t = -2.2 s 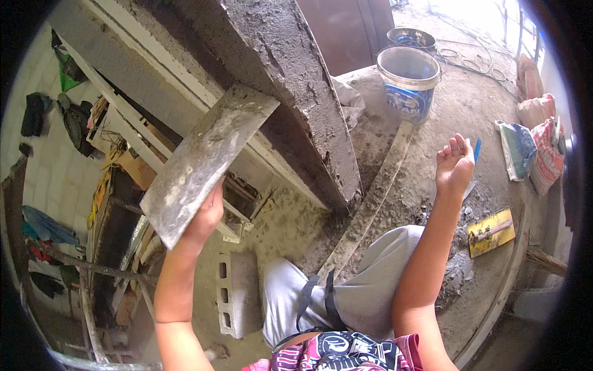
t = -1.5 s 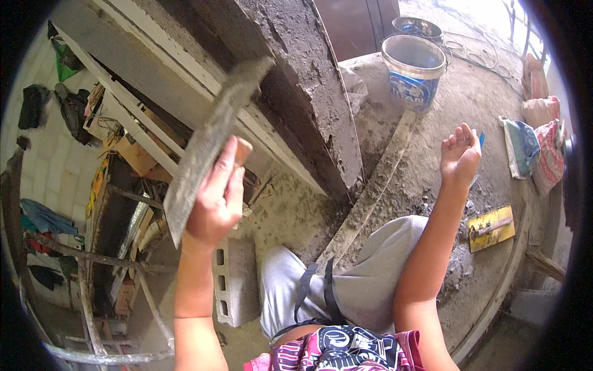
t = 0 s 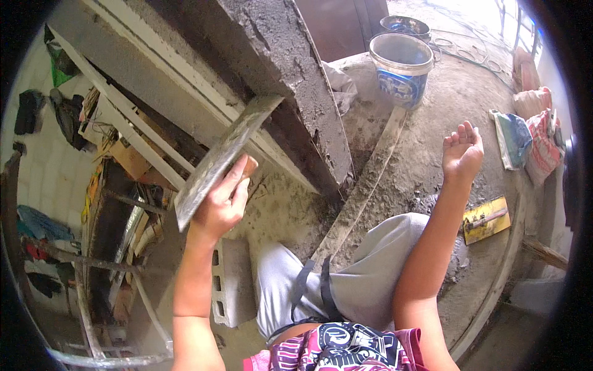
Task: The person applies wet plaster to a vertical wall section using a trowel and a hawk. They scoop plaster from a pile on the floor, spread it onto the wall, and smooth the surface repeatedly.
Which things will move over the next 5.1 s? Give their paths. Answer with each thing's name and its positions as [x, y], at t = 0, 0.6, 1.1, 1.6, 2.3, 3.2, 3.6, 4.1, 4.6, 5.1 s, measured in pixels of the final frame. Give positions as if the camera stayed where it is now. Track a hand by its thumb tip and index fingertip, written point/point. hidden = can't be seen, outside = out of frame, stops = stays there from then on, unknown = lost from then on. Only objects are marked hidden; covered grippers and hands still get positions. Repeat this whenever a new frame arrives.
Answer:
rectangular steel plastering trowel with wooden handle: [223, 159] [171, 102] [229, 160] [233, 165] [244, 179] [255, 174] [259, 181] [253, 177] [257, 168] [259, 177]
left hand: [239, 176]/[241, 151] [196, 136]/[197, 105] [246, 178]/[250, 153] [249, 182]/[253, 159] [261, 190]/[263, 168] [265, 191]/[269, 172] [267, 193]/[270, 180] [268, 192]/[269, 177] [273, 187]/[275, 165] [266, 190]/[269, 173]

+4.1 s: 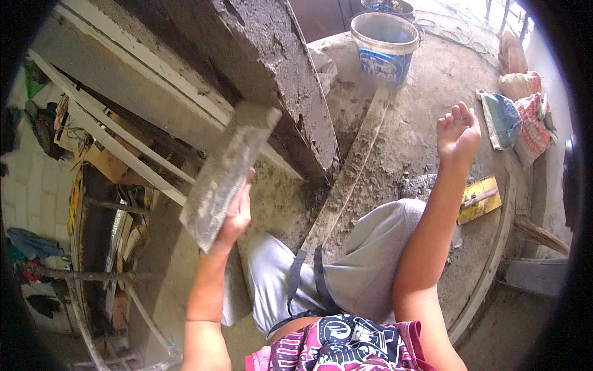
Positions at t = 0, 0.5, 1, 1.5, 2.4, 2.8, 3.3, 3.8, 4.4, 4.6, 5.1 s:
rectangular steel plastering trowel with wooden handle: [229, 174] [232, 165] [236, 175] [230, 178] [257, 211] [296, 185] [302, 142] [301, 150] [284, 155] [278, 132] [257, 126]
left hand: [247, 189]/[247, 173] [252, 183]/[252, 159] [245, 187]/[246, 169] [249, 191]/[251, 175] [244, 217]/[237, 219] [293, 194]/[295, 176] [295, 154]/[305, 135] [300, 160]/[301, 142] [280, 163]/[277, 149] [276, 150]/[268, 134] [255, 140]/[250, 117]
right hand: [472, 111]/[460, 102] [475, 114]/[463, 105] [472, 112]/[460, 103] [476, 115]/[464, 105] [464, 102]/[450, 95] [454, 102]/[439, 97] [464, 108]/[448, 104] [459, 105]/[443, 101] [467, 108]/[450, 104] [464, 106]/[446, 102] [477, 114]/[460, 110]

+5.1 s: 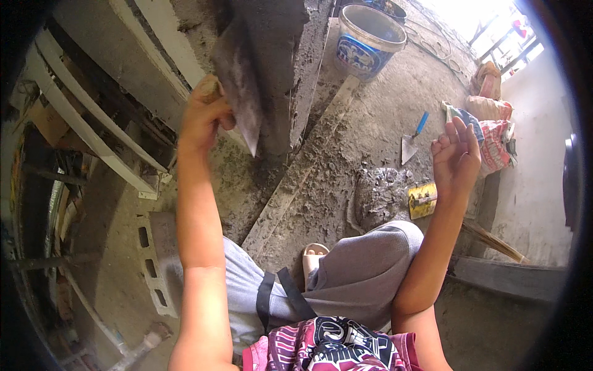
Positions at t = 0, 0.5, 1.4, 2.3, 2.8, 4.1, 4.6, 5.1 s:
rectangular steel plastering trowel with wooden handle: [238, 85] [246, 80] [203, 81] outside outside outside outside outside
left hand: [232, 101]/[232, 73] [235, 100]/[234, 68] [193, 82]/[181, 62] outside outside outside outside outside
right hand: [470, 128]/[455, 120] [474, 135]/[460, 125] [470, 129]/[457, 120] [444, 104]/[430, 97] [457, 108]/[444, 100] [471, 125]/[461, 114] [468, 122]/[457, 111] [461, 118]/[451, 107]

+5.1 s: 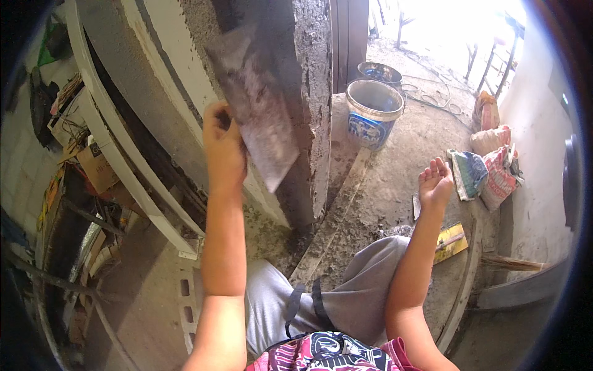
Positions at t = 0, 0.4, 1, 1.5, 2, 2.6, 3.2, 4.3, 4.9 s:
rectangular steel plastering trowel with wooden handle: [255, 105] [262, 82] [241, 53] [242, 44] [251, 33] [258, 28] [232, 208] [141, 112] outside
left hand: [240, 107]/[234, 101] [239, 83]/[232, 77] [221, 47]/[219, 47] [223, 40]/[220, 38] [220, 20]/[224, 27] [222, 14]/[224, 18] [225, 207]/[228, 199] [198, 172]/[174, 120] [175, 32]/outside

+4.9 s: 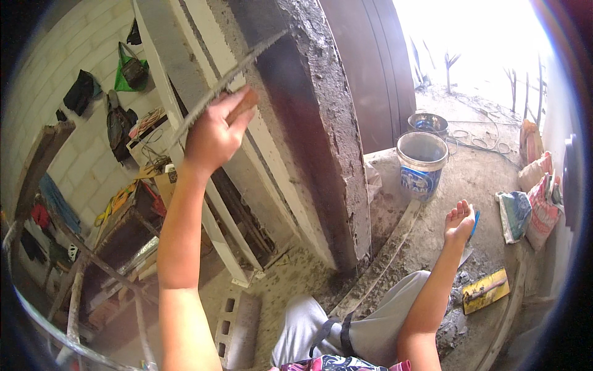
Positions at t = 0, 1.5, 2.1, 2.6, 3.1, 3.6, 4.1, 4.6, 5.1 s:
rectangular steel plastering trowel with wooden handle: [227, 81] [267, 173] [301, 249] [337, 237] [353, 202] [349, 200] [347, 224] [352, 239] [360, 231]
left hand: [250, 113]/[248, 89] [289, 190]/[289, 170] [289, 254]/[282, 241] [335, 234]/[345, 225] [338, 197]/[351, 188] [337, 196]/[347, 189] [334, 217]/[345, 213] [334, 231]/[348, 226] [343, 233]/[353, 225]
right hand: [472, 205]/[464, 200] [475, 205]/[468, 201] [480, 207]/[473, 202] [478, 205]/[472, 200] [483, 207]/[477, 202] [481, 206]/[475, 202] [483, 208]/[477, 203] [483, 204]/[475, 202] [470, 219]/[459, 218]

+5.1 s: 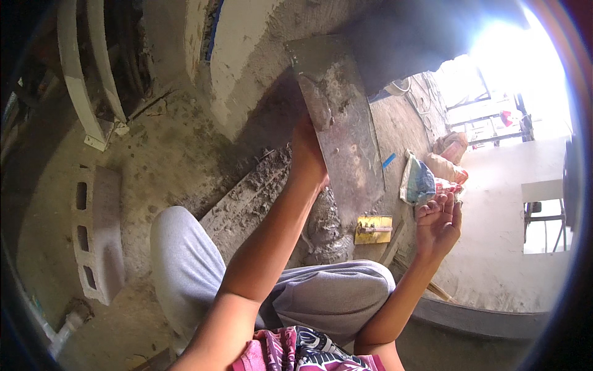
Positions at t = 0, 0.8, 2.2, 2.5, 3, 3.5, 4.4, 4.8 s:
rectangular steel plastering trowel with wooden handle: [340, 125] [332, 135] [317, 132] [324, 137] [339, 122] [356, 107] [346, 104] [371, 96]
left hand: [313, 113]/[326, 107] [319, 127]/[322, 117] [312, 120]/[316, 116] [321, 127]/[321, 117] [330, 108]/[327, 104] [342, 97]/[335, 94] [334, 87]/[331, 81] [357, 72]/[352, 67]
right hand: [459, 204]/[452, 194] [463, 218]/[456, 206] [462, 224]/[455, 213] [461, 221]/[454, 210] [463, 218]/[455, 206] [463, 221]/[456, 208] [466, 226]/[459, 214] [466, 223]/[459, 211]

